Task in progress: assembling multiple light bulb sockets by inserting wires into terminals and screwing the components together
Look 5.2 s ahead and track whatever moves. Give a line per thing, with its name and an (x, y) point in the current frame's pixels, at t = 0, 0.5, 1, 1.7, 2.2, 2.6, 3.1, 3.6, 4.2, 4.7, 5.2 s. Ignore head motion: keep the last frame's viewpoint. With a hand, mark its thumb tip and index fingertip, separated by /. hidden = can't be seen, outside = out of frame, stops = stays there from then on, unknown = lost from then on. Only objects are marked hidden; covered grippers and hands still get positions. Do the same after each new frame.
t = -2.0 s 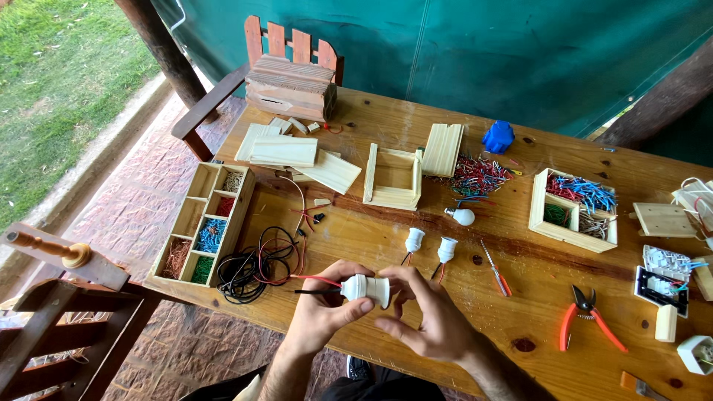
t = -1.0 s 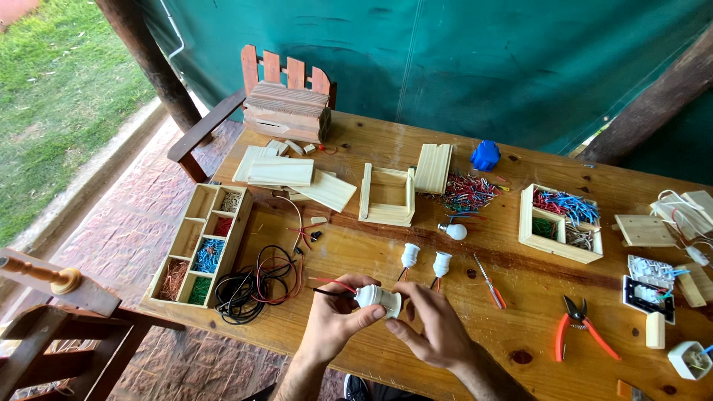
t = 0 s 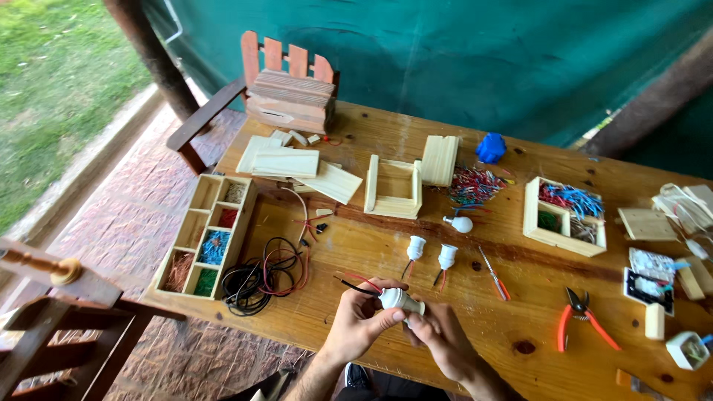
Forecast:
white bulb socket with red and black wires: (401, 302) (449, 322) outside outside outside outside outside outside outside outside outside
left hand: (402, 314)/(403, 288) (451, 334)/(453, 309) outside outside outside outside outside outside outside outside outside
right hand: (410, 316)/(408, 327) (456, 337)/(439, 330) outside outside outside outside outside outside outside outside outside

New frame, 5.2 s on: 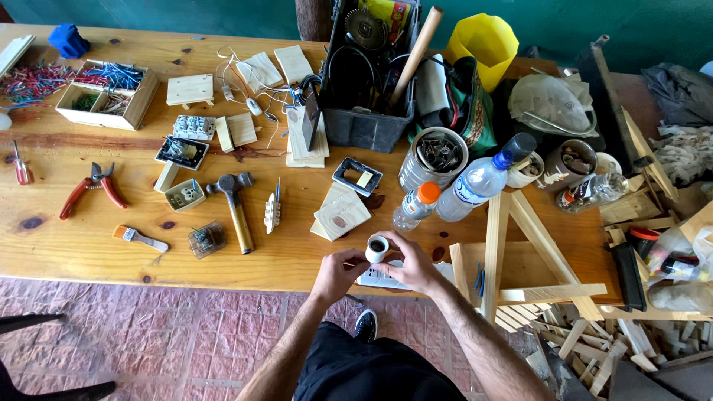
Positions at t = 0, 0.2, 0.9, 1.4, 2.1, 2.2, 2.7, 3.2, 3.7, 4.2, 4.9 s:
white bulb socket with red and black wires: (377, 248) (379, 250) (380, 253) (376, 255) (380, 258) (380, 258) (384, 258) (387, 257) (385, 256) (383, 262) (386, 242)
right hand: (376, 267)/(373, 238) (376, 267)/(374, 237) (377, 271)/(376, 240) (374, 272)/(372, 242) (378, 276)/(377, 248) (377, 275)/(376, 248) (381, 273)/(378, 256) (380, 272)/(381, 266) (379, 272)/(381, 268) (382, 274)/(382, 272) (375, 267)/(372, 259)

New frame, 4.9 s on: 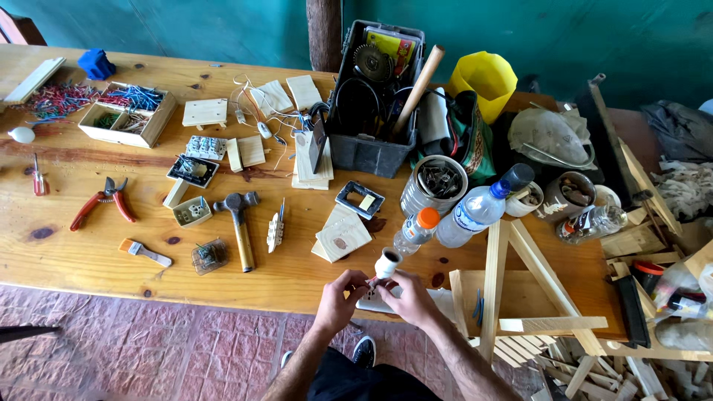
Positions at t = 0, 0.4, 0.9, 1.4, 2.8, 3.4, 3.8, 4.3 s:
white bulb socket with red and black wires: (387, 264) (398, 253) (401, 251) (401, 250) (370, 269) stops
left hand: (367, 289)/(368, 282) (373, 292)/(370, 273) (381, 288)/(377, 282) (374, 287)/(375, 289) (365, 291)/(364, 282) stops
right hand: (376, 289)/(372, 281) (381, 279)/(378, 277) (381, 275)/(380, 271) (381, 277)/(381, 276) (371, 286)/(369, 285) (378, 291)/(377, 289) stops

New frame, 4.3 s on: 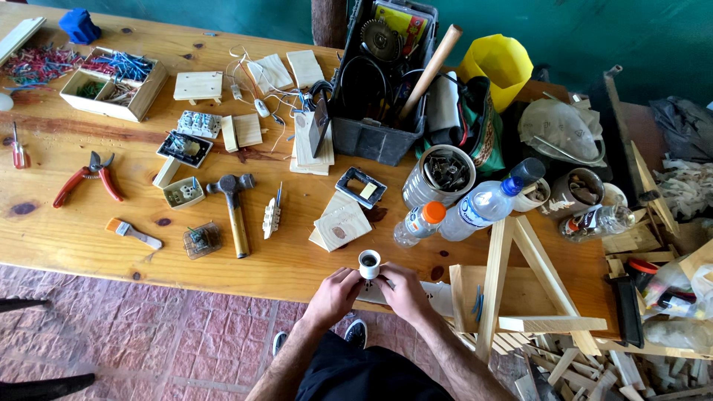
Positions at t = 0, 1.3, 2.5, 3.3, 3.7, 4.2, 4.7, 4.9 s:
white bulb socket with red and black wires: (369, 264) (381, 269) (414, 250) (424, 254) (420, 254) (404, 269) (375, 261) (373, 261)
right hand: (377, 279)/(375, 281) (380, 282)/(380, 282) (390, 270)/(388, 263) (395, 268)/(393, 262) (392, 271)/(390, 264) (387, 279)/(386, 276) (377, 282)/(376, 279) (377, 281)/(374, 279)

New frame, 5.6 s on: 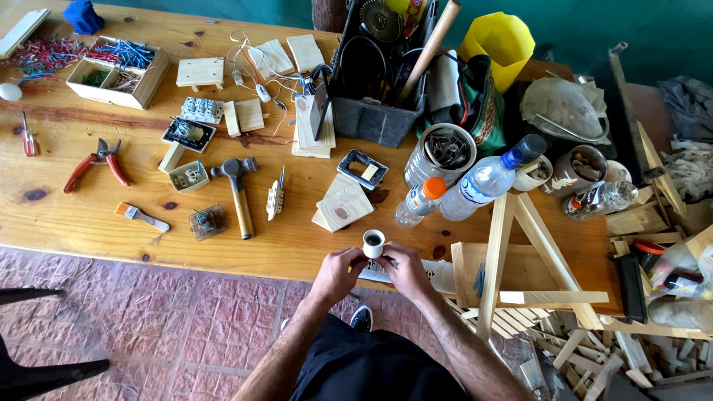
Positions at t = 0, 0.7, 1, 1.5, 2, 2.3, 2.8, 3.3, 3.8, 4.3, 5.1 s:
white bulb socket with red and black wires: (373, 244) (378, 248) (380, 248) (385, 256) (384, 255) (383, 260) (384, 258) (368, 253) (380, 258) (377, 253) (377, 253)
left hand: (366, 265)/(367, 261) (366, 265)/(367, 264) (367, 263)/(371, 262) (370, 265)/(370, 258) (372, 260)/(373, 259) (371, 262)/(370, 263) (373, 262)/(369, 261) (374, 260)/(371, 259) (373, 263)/(372, 260) (366, 267)/(366, 252) (126, 281)/(125, 280)
right hand: (377, 261)/(375, 258) (379, 266)/(377, 263) (379, 266)/(378, 261) (376, 265)/(378, 263) (377, 266)/(381, 262) (379, 269)/(387, 256) (385, 266)/(386, 256) (375, 254)/(374, 252) (389, 255)/(396, 240) (398, 294)/(401, 289) (129, 296)/(128, 296)

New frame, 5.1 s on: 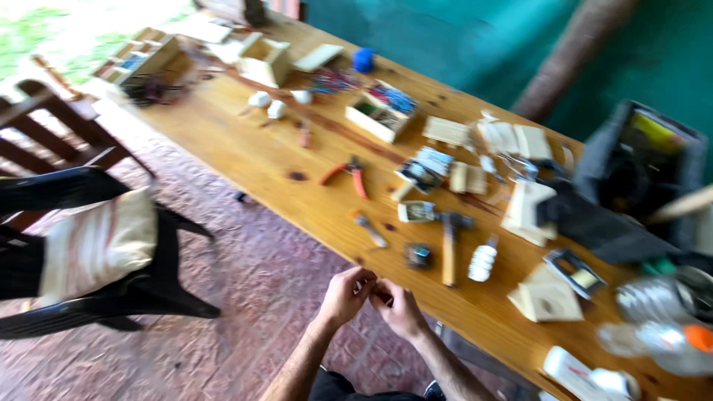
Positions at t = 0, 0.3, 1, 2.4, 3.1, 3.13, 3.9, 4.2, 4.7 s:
small white light bulb: (302, 97) (302, 97) (302, 97) (350, 264) outside outside outside (620, 397) (596, 382)
left hand: (372, 283)/(373, 282) (292, 235)/(293, 233) (247, 103)/(249, 111) (322, 219)/(322, 224) outside/(443, 399) outside/(453, 398) (556, 380)/(580, 365) (570, 374)/(576, 371) (563, 366)/(568, 370)
right hand: (370, 296)/(369, 296) (303, 242)/(305, 240) (298, 103)/(304, 90) (328, 249)/(346, 249) outside outside outside outside/(672, 396) outside/(637, 374)

